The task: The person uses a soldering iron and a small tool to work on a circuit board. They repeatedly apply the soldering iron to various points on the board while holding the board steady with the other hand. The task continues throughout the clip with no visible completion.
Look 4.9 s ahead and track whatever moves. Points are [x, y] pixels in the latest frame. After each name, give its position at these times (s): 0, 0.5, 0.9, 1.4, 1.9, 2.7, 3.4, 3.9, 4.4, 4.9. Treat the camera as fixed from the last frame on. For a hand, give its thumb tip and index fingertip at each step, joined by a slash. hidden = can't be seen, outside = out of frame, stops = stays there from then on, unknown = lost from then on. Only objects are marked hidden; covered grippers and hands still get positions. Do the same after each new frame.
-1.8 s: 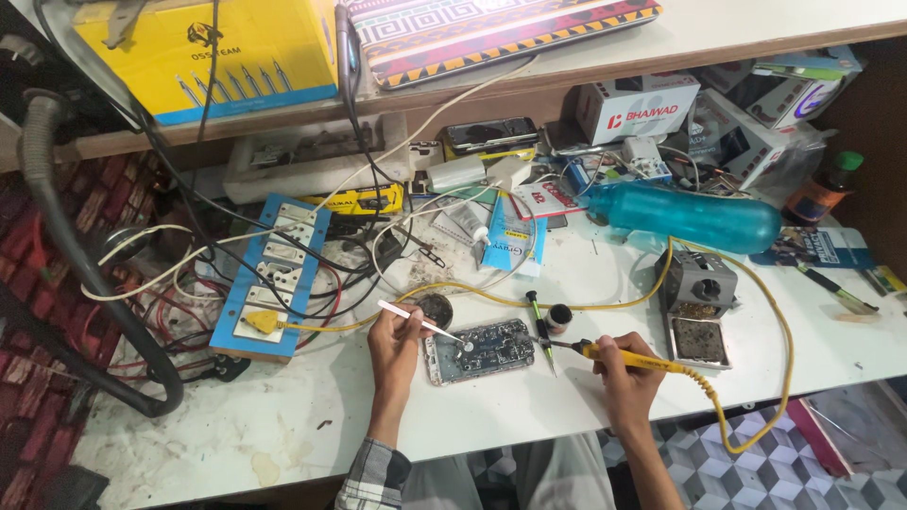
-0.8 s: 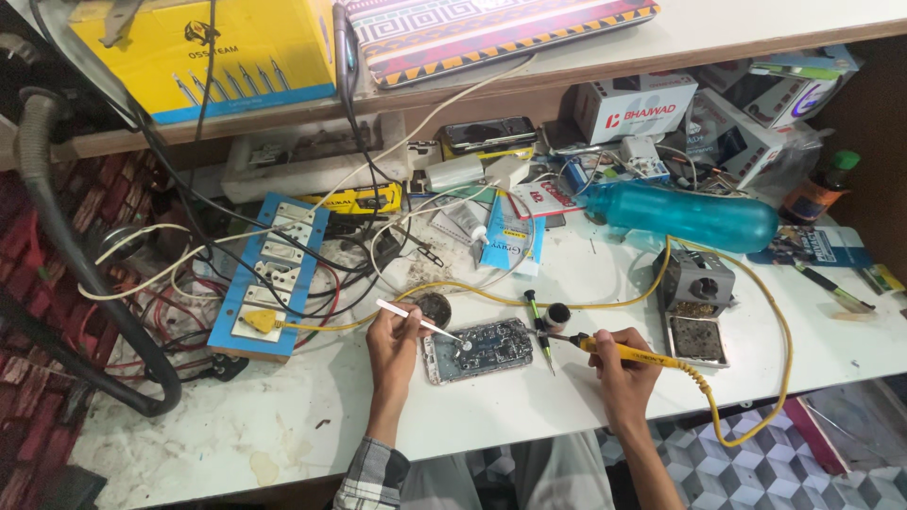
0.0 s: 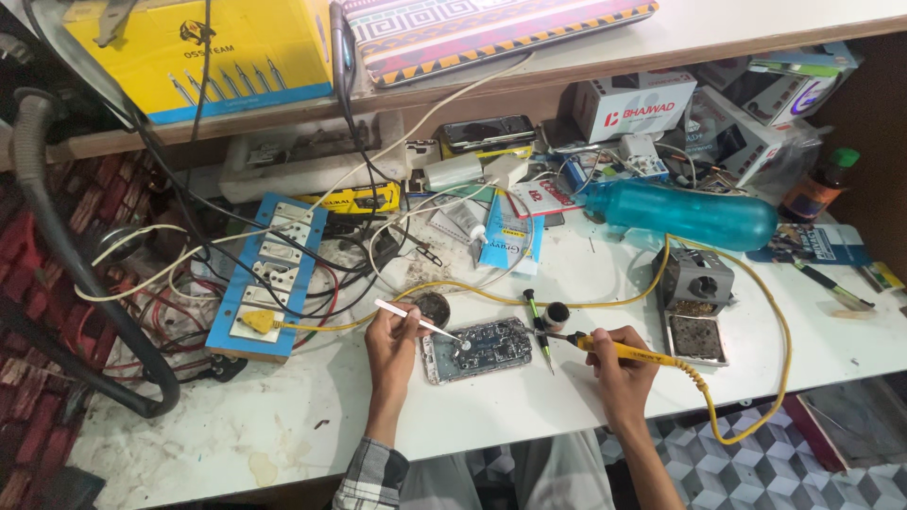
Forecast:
yellow soldering iron: [605, 347] [612, 345] [579, 343] [569, 346] stops
right hand: [601, 332]/[595, 344] [610, 327]/[604, 342] [576, 326]/[572, 341] [561, 329]/[555, 340] [559, 331]/[556, 345] [561, 330]/[558, 344] [561, 331]/[557, 345] [560, 334]/[559, 348] stops

